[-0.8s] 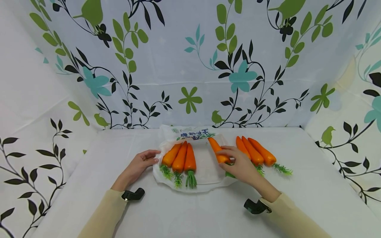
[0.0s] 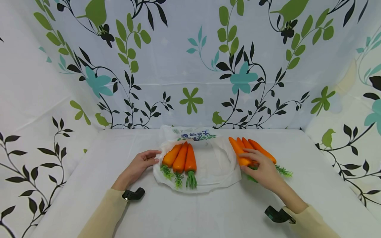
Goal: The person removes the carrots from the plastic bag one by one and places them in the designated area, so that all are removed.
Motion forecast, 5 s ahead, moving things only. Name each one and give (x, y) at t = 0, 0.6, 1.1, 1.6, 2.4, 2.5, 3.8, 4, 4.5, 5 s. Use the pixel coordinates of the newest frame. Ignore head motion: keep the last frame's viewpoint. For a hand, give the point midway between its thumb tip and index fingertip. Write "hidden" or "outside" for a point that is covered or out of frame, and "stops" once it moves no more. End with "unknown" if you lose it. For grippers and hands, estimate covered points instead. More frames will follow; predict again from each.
light orange toy carrot with broad leaves: (240, 153) (256, 151) (270, 147) (274, 146) (274, 151) (274, 152) (273, 153) (274, 153) stops
right hand: (237, 162) (253, 159) (265, 155) (271, 154) (272, 156) (271, 157) (272, 159) (274, 158) (277, 153) (265, 152)

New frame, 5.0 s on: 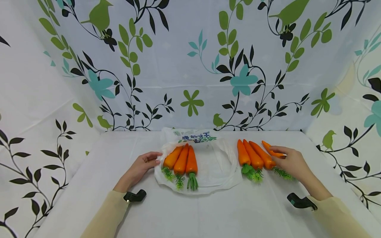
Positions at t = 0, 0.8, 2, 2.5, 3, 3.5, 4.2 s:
right hand: (265, 153) (230, 156) (192, 163) (185, 167) (183, 168) (187, 170) (193, 170)

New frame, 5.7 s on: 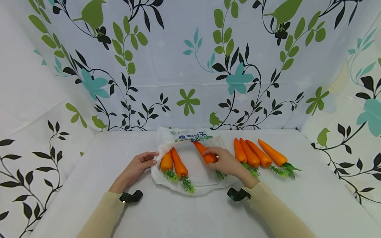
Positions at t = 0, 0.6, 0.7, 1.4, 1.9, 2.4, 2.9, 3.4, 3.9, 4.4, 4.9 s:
dark orange toy carrot with green stalks: (205, 153) (213, 152) (215, 153) (227, 156) (240, 157) (255, 154) (270, 151) (280, 149) (285, 149) (286, 150) (285, 153)
right hand: (203, 160) (210, 158) (212, 159) (225, 163) (240, 164) (253, 162) (267, 158) (277, 156) (281, 155) (284, 157) (283, 160)

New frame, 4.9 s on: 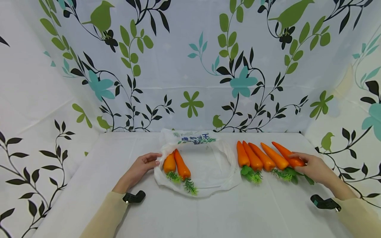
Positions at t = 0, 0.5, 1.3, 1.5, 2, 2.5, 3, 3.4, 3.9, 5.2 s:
right hand: (287, 163) (285, 165) (282, 164) (282, 163) (279, 160) (280, 158) (282, 156) (275, 154) (257, 158) (214, 162)

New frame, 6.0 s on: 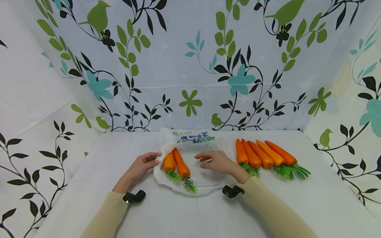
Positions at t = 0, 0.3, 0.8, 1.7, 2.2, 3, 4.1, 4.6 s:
orange toy carrot with feathery leaves: (182, 165) (182, 165) (182, 165) (183, 163) (185, 162) (193, 162) (223, 155) (239, 156)
right hand: (195, 162) (189, 162) (180, 166) (180, 168) (183, 169) (192, 168) (222, 159) (240, 159)

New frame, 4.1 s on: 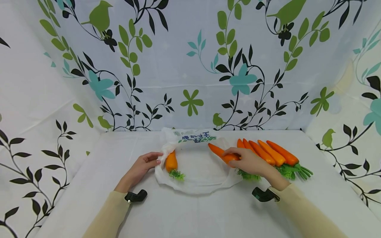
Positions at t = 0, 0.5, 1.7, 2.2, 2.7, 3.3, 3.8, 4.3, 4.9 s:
orange toy carrot with feathery leaves: (224, 155) (240, 156) (266, 156) (276, 153) (285, 151) (292, 149) (294, 150) (293, 153) (291, 153)
right hand: (224, 159) (241, 159) (266, 160) (275, 157) (283, 154) (290, 151) (293, 152) (293, 153) (292, 155)

